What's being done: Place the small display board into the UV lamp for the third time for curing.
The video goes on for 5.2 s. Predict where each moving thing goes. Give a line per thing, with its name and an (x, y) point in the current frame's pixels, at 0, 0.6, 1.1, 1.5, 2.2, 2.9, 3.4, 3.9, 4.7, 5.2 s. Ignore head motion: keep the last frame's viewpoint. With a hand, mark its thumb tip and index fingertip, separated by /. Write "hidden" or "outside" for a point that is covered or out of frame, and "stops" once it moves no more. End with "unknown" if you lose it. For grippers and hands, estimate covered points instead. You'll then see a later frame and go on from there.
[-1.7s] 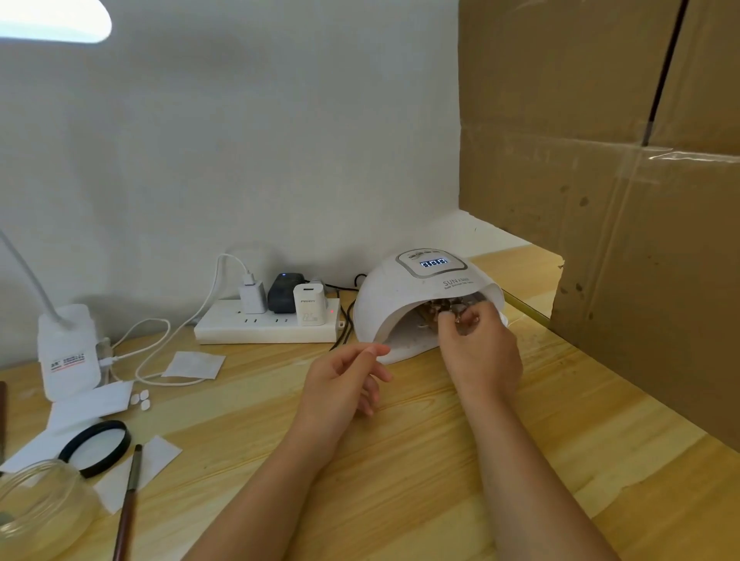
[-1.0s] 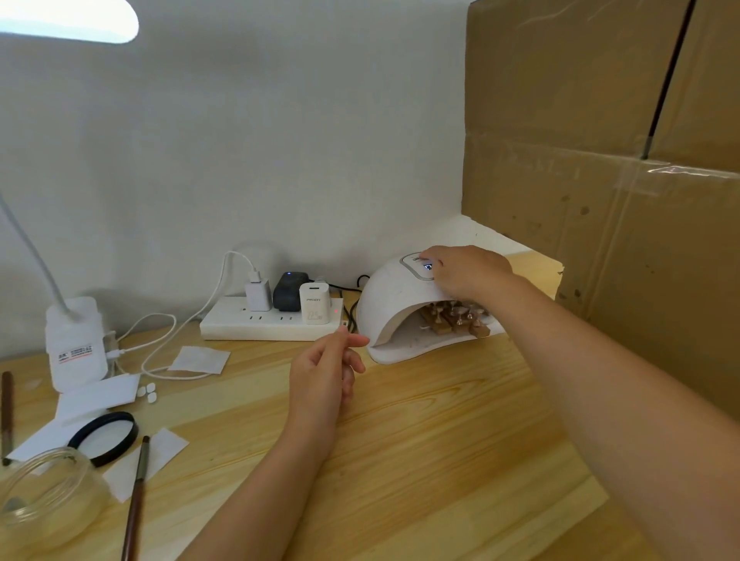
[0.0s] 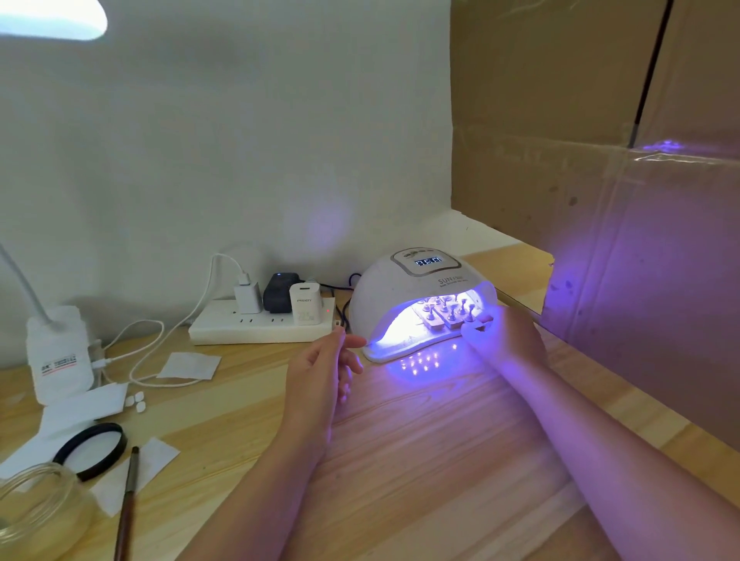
small wooden nail display board: (472, 317) (539, 342) (529, 310) (530, 302) hidden hidden hidden hidden hidden hidden
reddish-brown nail brush: (127, 507) (127, 507) (127, 507) (127, 507) (127, 507) (127, 507) (127, 507) (127, 507) (127, 507) (146, 546)
left hand: (338, 328)/(366, 342) (341, 330)/(367, 343) (344, 331)/(369, 343) (349, 332)/(373, 345) (355, 337)/(378, 348) (352, 336)/(376, 347) (344, 329)/(354, 362) (282, 326)/(290, 352) outside outside
right hand: (469, 320)/(472, 333) (544, 368)/(559, 369) (508, 325)/(529, 344) (507, 310)/(516, 330) (425, 327)/(456, 314) (437, 315)/(461, 316) (447, 303)/(458, 311) (298, 290)/(286, 317) (98, 409)/(116, 430) (101, 506)/(114, 506)

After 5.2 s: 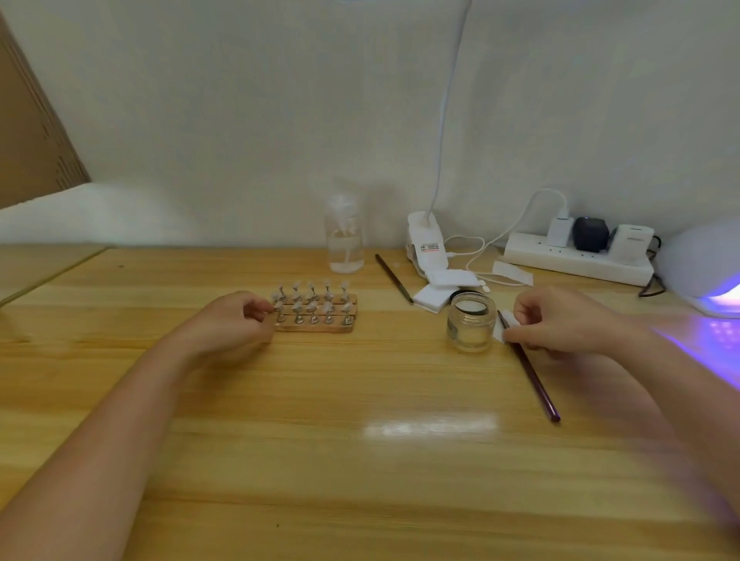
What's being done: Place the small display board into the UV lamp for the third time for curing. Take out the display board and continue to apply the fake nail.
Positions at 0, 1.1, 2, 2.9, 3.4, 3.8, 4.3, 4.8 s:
small wooden nail display board: (313, 325) (391, 356) (498, 363) (499, 356) (500, 355) (500, 355) (502, 356) (485, 356)
reddish-brown nail brush: (531, 370) (558, 307) (576, 250) (504, 254) (548, 254) (565, 245) (584, 249) (562, 326)
fake nail on metal stand: (281, 317) (354, 345) (458, 345) (461, 338) (461, 337) (463, 341) (466, 340) (459, 325)
fake nail on metal stand: (299, 316) (375, 344) (482, 348) stops
left hand: (271, 328)/(275, 310) (356, 367)/(349, 348) (464, 360)/(451, 349) (467, 344)/(466, 340) (465, 345)/(470, 344) (466, 345)/(469, 341) (465, 343)/(473, 339) (460, 332)/(465, 326)
right hand: (501, 334)/(523, 334) (529, 268)/(519, 275) (548, 205)/(532, 259) (452, 254)/(487, 273) (510, 234)/(539, 261) (530, 232)/(554, 253) (547, 223)/(565, 252) (494, 281)/(484, 307)

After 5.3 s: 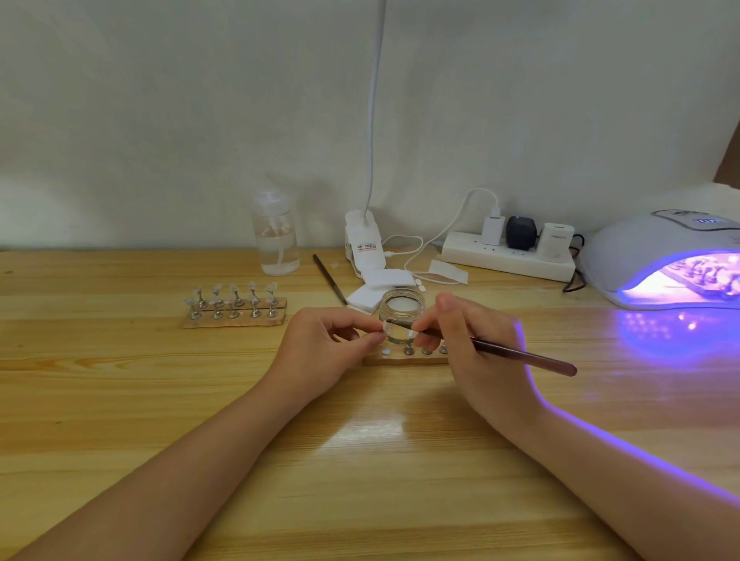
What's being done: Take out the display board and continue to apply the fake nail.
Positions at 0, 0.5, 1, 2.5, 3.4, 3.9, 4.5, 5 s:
right hand: (440, 294)/(411, 326) (438, 297)/(407, 329) (438, 300)/(410, 343) (443, 295)/(418, 343) (436, 293)/(411, 329) (447, 286)/(419, 336) (449, 291)/(417, 328) (441, 292)/(412, 332)

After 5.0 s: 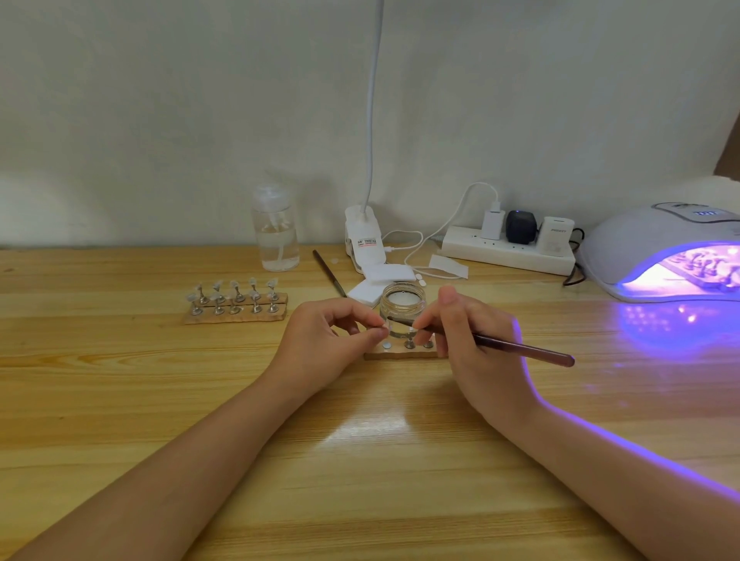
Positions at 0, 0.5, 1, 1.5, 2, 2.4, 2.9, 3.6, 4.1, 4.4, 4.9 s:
left hand: (390, 331)/(389, 328) (390, 331)/(389, 328) (391, 332)/(390, 329) (389, 332)/(390, 329) (389, 332)/(390, 329) (389, 333)/(390, 328) (390, 333)/(391, 328) (389, 333)/(392, 328) (389, 327)/(393, 321) stops

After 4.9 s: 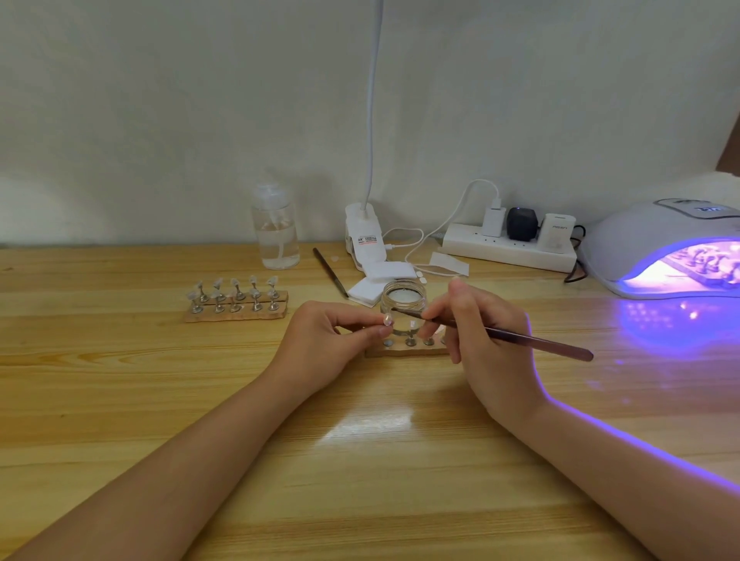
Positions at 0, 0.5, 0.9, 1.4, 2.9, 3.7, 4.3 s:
right hand: (452, 281)/(423, 318) (442, 287)/(412, 332) (446, 284)/(413, 326) (434, 283)/(412, 321) (444, 284)/(420, 329) (438, 279)/(414, 325) (434, 289)/(411, 317)

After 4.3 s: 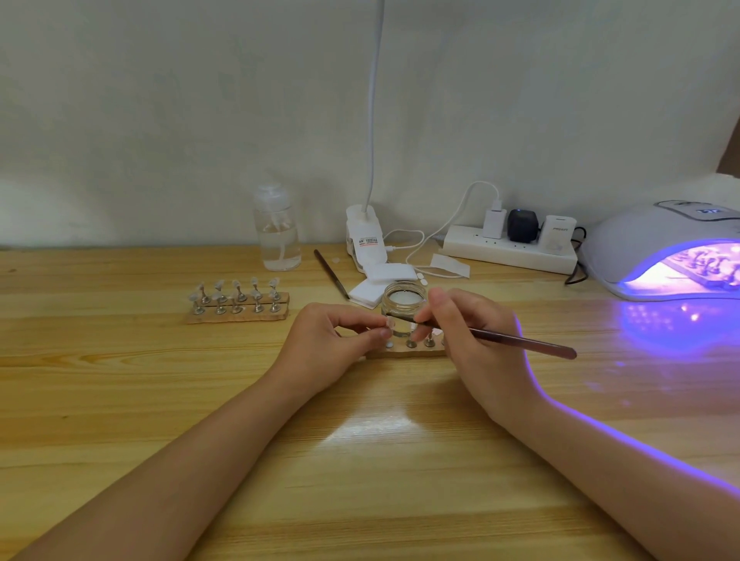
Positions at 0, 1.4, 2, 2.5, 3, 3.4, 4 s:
reddish-brown nail brush: (481, 334) (492, 331) (451, 343) (445, 349) (445, 344) (501, 309) (431, 246)
fake nail on metal stand: (390, 325) (388, 336) (388, 337) (390, 337) (391, 340) stops
fake nail on metal stand: (412, 340) (412, 340) (414, 336) (409, 336) (404, 326) (389, 311) (387, 309)
left hand: (392, 332)/(399, 318) (404, 350)/(396, 336) (399, 348)/(399, 341) (399, 347)/(402, 339) (416, 343)/(421, 320) (398, 321)/(402, 308) (395, 320)/(396, 311)
right hand: (434, 290)/(412, 319) (440, 287)/(437, 309) (407, 338)/(417, 320) (401, 339)/(413, 322) (402, 328)/(410, 312) (454, 262)/(430, 268) (383, 252)/(416, 277)

